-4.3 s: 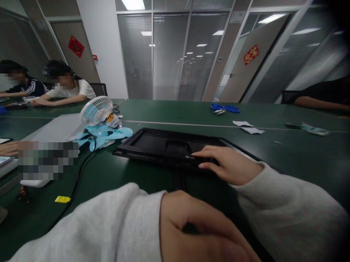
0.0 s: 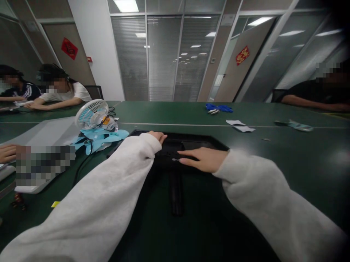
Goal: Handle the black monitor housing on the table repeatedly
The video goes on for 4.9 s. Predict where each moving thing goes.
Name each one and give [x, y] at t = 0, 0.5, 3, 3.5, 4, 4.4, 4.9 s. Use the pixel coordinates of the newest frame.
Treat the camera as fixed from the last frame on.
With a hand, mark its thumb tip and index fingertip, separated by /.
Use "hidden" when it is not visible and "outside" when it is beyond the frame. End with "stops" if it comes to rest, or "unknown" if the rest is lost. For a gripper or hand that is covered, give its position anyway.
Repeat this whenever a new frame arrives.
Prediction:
black monitor housing with bezel and stand neck: [175, 149] [174, 150] hidden [251, 145] [221, 143] [190, 145] [176, 150]
left hand: [168, 137]/[163, 138] [147, 131]/[149, 135] unknown
right hand: [178, 160]/[177, 153] [183, 166]/[182, 157] unknown

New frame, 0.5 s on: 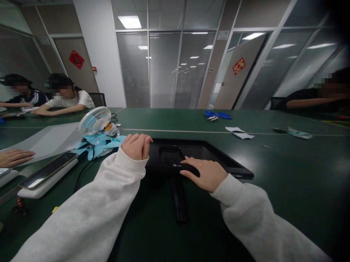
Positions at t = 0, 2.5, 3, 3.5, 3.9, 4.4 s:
black monitor housing with bezel and stand neck: [174, 156] hidden [249, 152] [220, 150] [190, 151] [175, 156]

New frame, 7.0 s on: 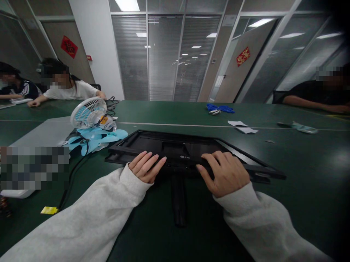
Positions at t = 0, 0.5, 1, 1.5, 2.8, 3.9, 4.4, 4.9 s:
left hand: [157, 169]/[164, 161] [155, 169]/[164, 162] [156, 169]/[165, 161] [156, 168]/[165, 161] [158, 169]/[166, 163] [148, 120]/[145, 116] [164, 131]/[160, 123] [172, 134]/[168, 130]
right hand: [199, 165]/[204, 157] [200, 164]/[202, 154] [204, 160]/[206, 152] [198, 164]/[200, 155] [192, 174]/[184, 160] unknown

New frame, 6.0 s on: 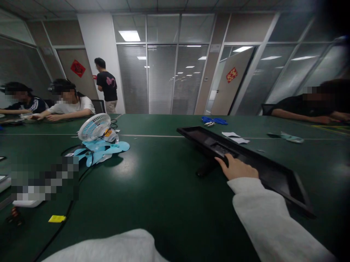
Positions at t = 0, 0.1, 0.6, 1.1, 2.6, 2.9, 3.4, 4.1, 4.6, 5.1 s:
black monitor housing with bezel and stand neck: [227, 153] [230, 153] [233, 155] [244, 157] [245, 156] [245, 157] [244, 157] [217, 155] [178, 160] [176, 161]
right hand: [218, 158]/[225, 157] [220, 157]/[228, 158] [222, 156]/[231, 157] [234, 157]/[244, 159] [250, 157]/[259, 162] [242, 156]/[246, 152] [236, 163]/[237, 155] [211, 166]/[209, 157] [185, 182]/[178, 172] [191, 173]/[191, 160]

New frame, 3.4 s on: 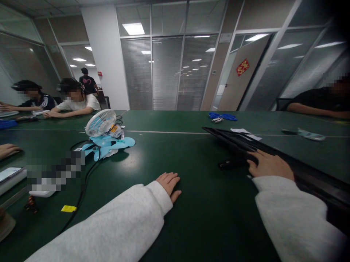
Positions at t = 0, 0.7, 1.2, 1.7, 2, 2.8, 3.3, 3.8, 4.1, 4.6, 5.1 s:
black monitor housing with bezel and stand neck: [258, 154] [229, 152] [187, 156] [185, 156] stops
left hand: [179, 193]/[179, 178] [180, 189]/[182, 175] [180, 183]/[184, 169] [179, 183]/[183, 170] [178, 184]/[183, 172] [179, 183]/[183, 165] stops
right hand: [249, 161]/[250, 152] [221, 163]/[219, 153] [195, 179]/[187, 169] [200, 170]/[200, 156] [200, 171]/[202, 164] [204, 170]/[207, 164] [204, 170]/[206, 164] [205, 171]/[205, 164] [206, 171]/[205, 163] [206, 168]/[205, 160] [206, 167]/[204, 159]

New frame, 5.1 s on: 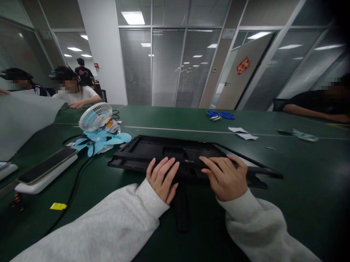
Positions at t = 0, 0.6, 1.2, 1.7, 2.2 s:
right hand: [203, 167]/[202, 158] [197, 171]/[193, 161] [196, 176]/[191, 165] stops

